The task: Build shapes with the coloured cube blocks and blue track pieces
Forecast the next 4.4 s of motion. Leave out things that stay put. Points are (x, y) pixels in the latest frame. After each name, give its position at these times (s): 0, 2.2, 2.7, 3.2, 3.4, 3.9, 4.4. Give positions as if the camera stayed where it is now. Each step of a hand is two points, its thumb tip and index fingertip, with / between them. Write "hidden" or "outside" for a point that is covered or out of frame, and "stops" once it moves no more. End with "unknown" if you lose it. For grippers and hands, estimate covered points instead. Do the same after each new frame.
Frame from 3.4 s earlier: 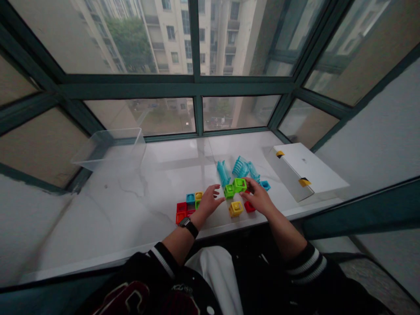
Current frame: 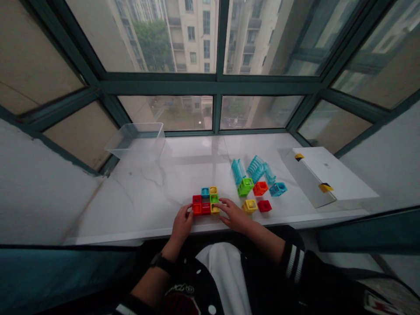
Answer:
right hand: (221, 217)/(214, 205) (224, 218)/(217, 208) (225, 218)/(218, 209) (223, 217)/(218, 210) (224, 215)/(219, 211) (227, 209)/(227, 207) (228, 210)/(224, 207)

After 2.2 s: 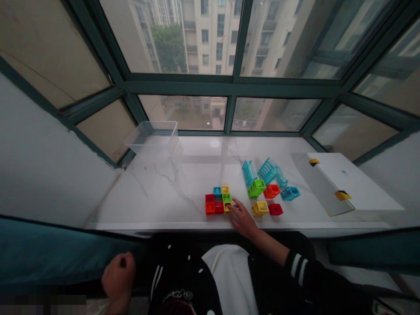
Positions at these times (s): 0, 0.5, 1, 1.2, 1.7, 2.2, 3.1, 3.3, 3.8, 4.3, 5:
yellow cube block: (228, 207) (228, 206) (227, 206) (227, 206) (234, 207) (233, 206) (249, 203) (264, 204) (276, 202) (265, 203) (264, 205)
right hand: (233, 217)/(227, 206) (234, 217)/(228, 208) (233, 216)/(227, 209) (234, 214)/(228, 210) (238, 208)/(238, 206) (239, 209)/(236, 206) (249, 210)/(249, 193) (263, 211)/(263, 194) (275, 209)/(276, 196) (267, 210)/(266, 196) (266, 211)/(263, 199)

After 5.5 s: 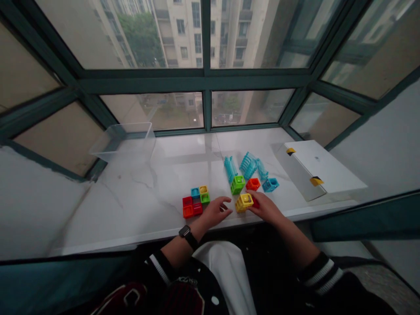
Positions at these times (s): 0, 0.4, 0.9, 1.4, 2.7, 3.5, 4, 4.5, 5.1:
red cube block: (198, 208) (198, 208) (198, 208) (209, 213) (213, 206) (210, 199) (224, 194) (273, 183) (263, 198)
red cube block: (188, 201) (188, 201) (188, 201) (197, 210) hidden (183, 208) (183, 208) hidden hidden
orange cube block: (188, 211) (188, 211) (190, 211) (203, 219) hidden hidden hidden hidden hidden
left hand: (230, 211)/(230, 201) (182, 205)/(183, 201) (187, 208)/(186, 197) (200, 217)/(198, 203) (200, 207)/(202, 207) (210, 207)/(205, 199) (212, 207)/(209, 197) (200, 208)/(199, 197) (201, 209)/(201, 199)
right hand: (248, 208)/(245, 192) (247, 198)/(243, 191) (207, 223)/(200, 213) (209, 223)/(203, 206) (213, 212)/(215, 203) (215, 205)/(214, 192) (223, 199)/(225, 183) (272, 188)/(279, 173) (264, 202)/(264, 189)

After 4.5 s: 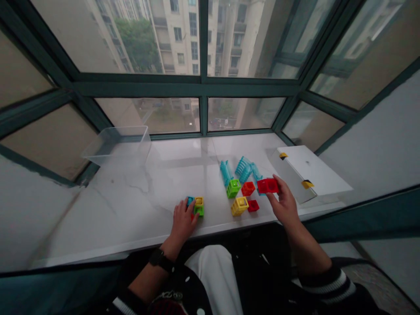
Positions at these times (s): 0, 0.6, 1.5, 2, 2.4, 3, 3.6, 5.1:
red cube block: (267, 186) (258, 201) (256, 203) stops
green cube block: (199, 211) (199, 211) (199, 211) (199, 211) (199, 211) (201, 215) (206, 213) (210, 211)
yellow cube block: (199, 202) (199, 202) (199, 202) (199, 202) (199, 202) (201, 203) (205, 202) (201, 211)
left hand: (196, 212)/(195, 201) (197, 213)/(197, 203) (197, 213)/(197, 203) (197, 214)/(197, 202) (195, 217)/(190, 201) (193, 222)/(186, 208) (190, 222)/(187, 207) (198, 215)/(201, 205)
right hand: (266, 191)/(272, 176) (259, 205)/(259, 192) (250, 209)/(252, 201) unknown

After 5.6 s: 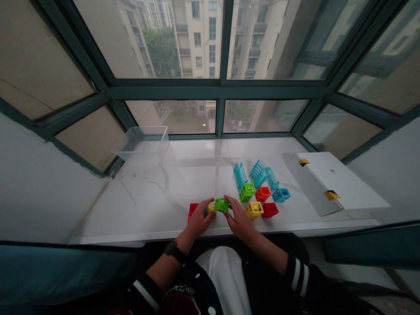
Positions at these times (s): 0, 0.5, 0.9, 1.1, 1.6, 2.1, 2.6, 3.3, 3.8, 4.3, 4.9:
green cube block: (221, 205) (222, 202) (239, 192) (250, 189) (253, 183) stops
yellow cube block: (211, 208) (211, 208) (211, 208) (211, 208) (211, 208) (211, 208) (211, 208) (211, 208) (217, 211) (218, 212) (222, 208)
left hand: (214, 211)/(214, 199) (216, 202)/(221, 197) (236, 199)/(233, 187) (246, 198)/(244, 185) (246, 194)/(244, 180) (246, 194)/(245, 184) (243, 194)/(242, 183) (199, 206)/(200, 200) (209, 208)/(209, 208) (209, 207)/(209, 207) (206, 204)/(208, 200)
right hand: (225, 211)/(223, 197) (229, 211)/(228, 192) (241, 200)/(242, 183) (252, 198)/(251, 181) (258, 190)/(255, 178) (255, 192)/(253, 181) (255, 191)/(252, 180) (232, 206)/(226, 193) (221, 217)/(216, 206) (222, 218)/(218, 208) (223, 214)/(224, 202)

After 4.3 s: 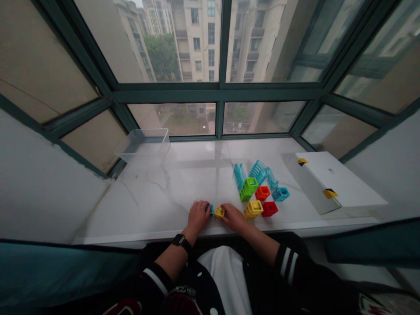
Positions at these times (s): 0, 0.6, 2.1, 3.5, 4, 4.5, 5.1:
yellow cube block: (219, 212) (222, 208) hidden (221, 201) stops
blue cube block: (212, 211) (210, 209) (216, 204) (264, 194) (290, 186) (286, 189) (286, 190)
orange cube block: (194, 217) (194, 217) (194, 217) (194, 217) (198, 217) (203, 218) hidden
left hand: (210, 207)/(210, 207) (207, 204)/(209, 200) (214, 214)/(209, 197) (242, 210)/(245, 196) (218, 202)/(219, 196) (211, 203)/(212, 199) (207, 207)/(210, 204)
right hand: (223, 218)/(219, 208) (224, 214)/(224, 202) (219, 210)/(217, 195) (259, 202)/(265, 182) (286, 190)/(294, 180) (281, 193)/(288, 183) (279, 194)/(284, 186)

